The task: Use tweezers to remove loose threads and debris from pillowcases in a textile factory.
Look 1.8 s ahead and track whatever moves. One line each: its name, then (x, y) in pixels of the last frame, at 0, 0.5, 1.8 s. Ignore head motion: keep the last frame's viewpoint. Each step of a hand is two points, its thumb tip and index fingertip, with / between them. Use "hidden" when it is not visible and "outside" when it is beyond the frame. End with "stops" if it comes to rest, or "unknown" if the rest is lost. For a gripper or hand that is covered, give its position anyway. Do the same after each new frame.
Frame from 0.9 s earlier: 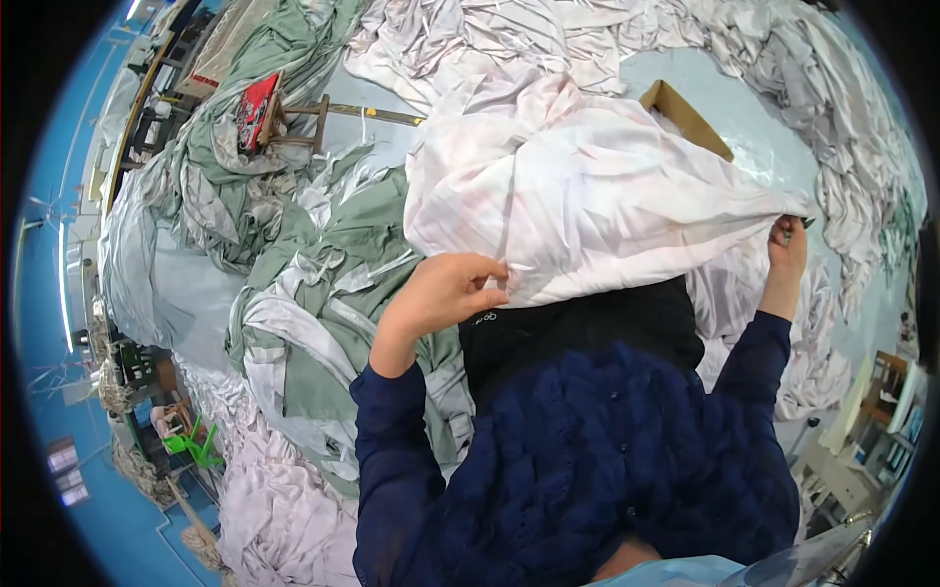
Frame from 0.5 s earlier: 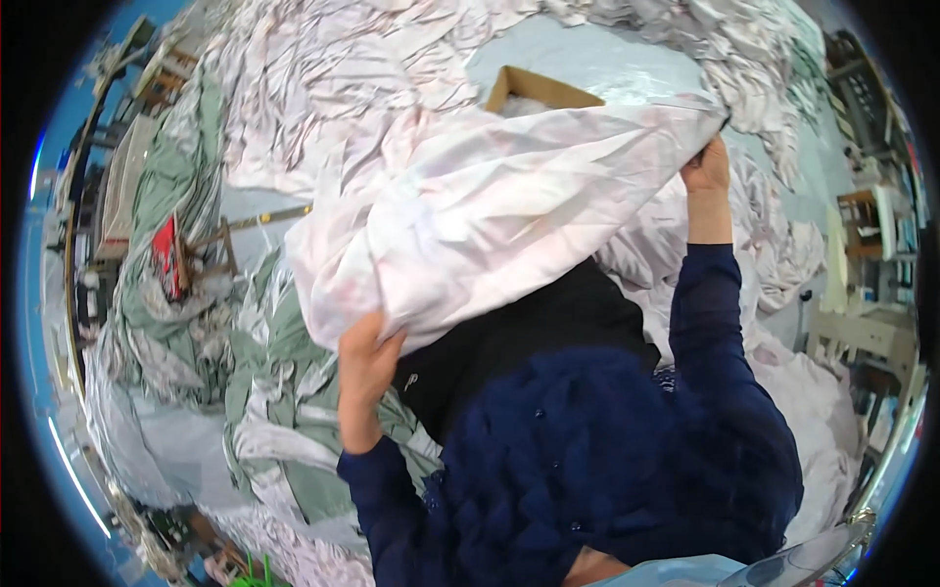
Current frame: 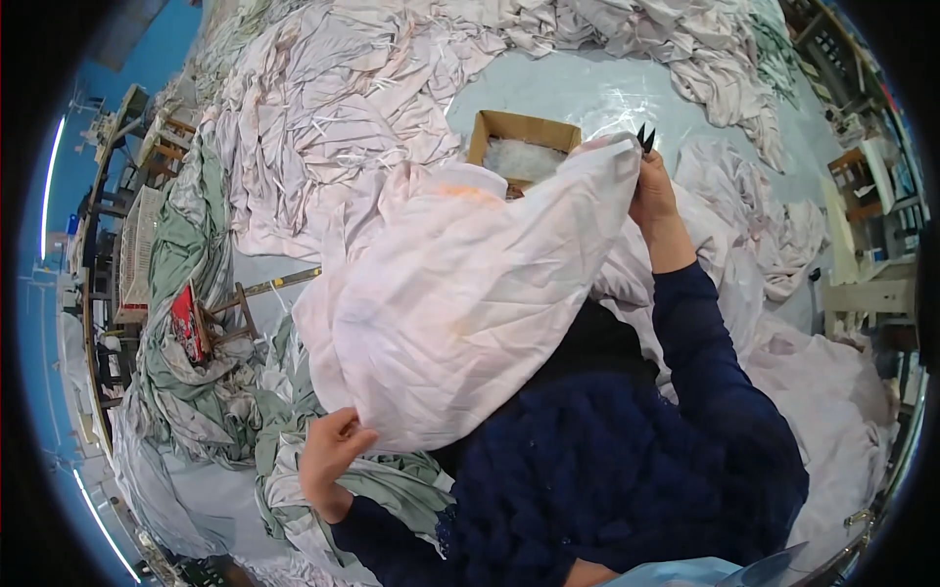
pale pink patterned pillowcase: (455, 301) (448, 288) (396, 313)
black tweezers: (646, 144) (612, 155) (527, 187)
left hand: (364, 436)/(359, 423) (514, 360)/(508, 323) (506, 248)/(501, 256)
right hand: (623, 152)/(610, 139) (590, 163)/(583, 171) (500, 193)/(490, 204)

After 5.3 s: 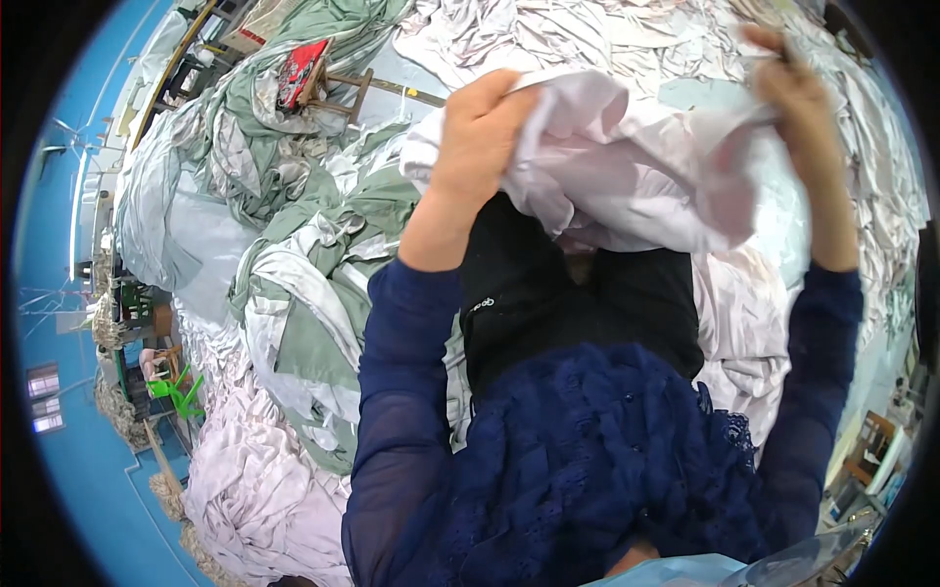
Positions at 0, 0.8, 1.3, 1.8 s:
pale pink patterned pillowcase: (609, 161) (617, 102) (631, 98) (563, 96)
left hand: (534, 92)/(546, 91) (593, 158)/(569, 129) (356, 59)/(357, 62) (227, 135)/(227, 127)

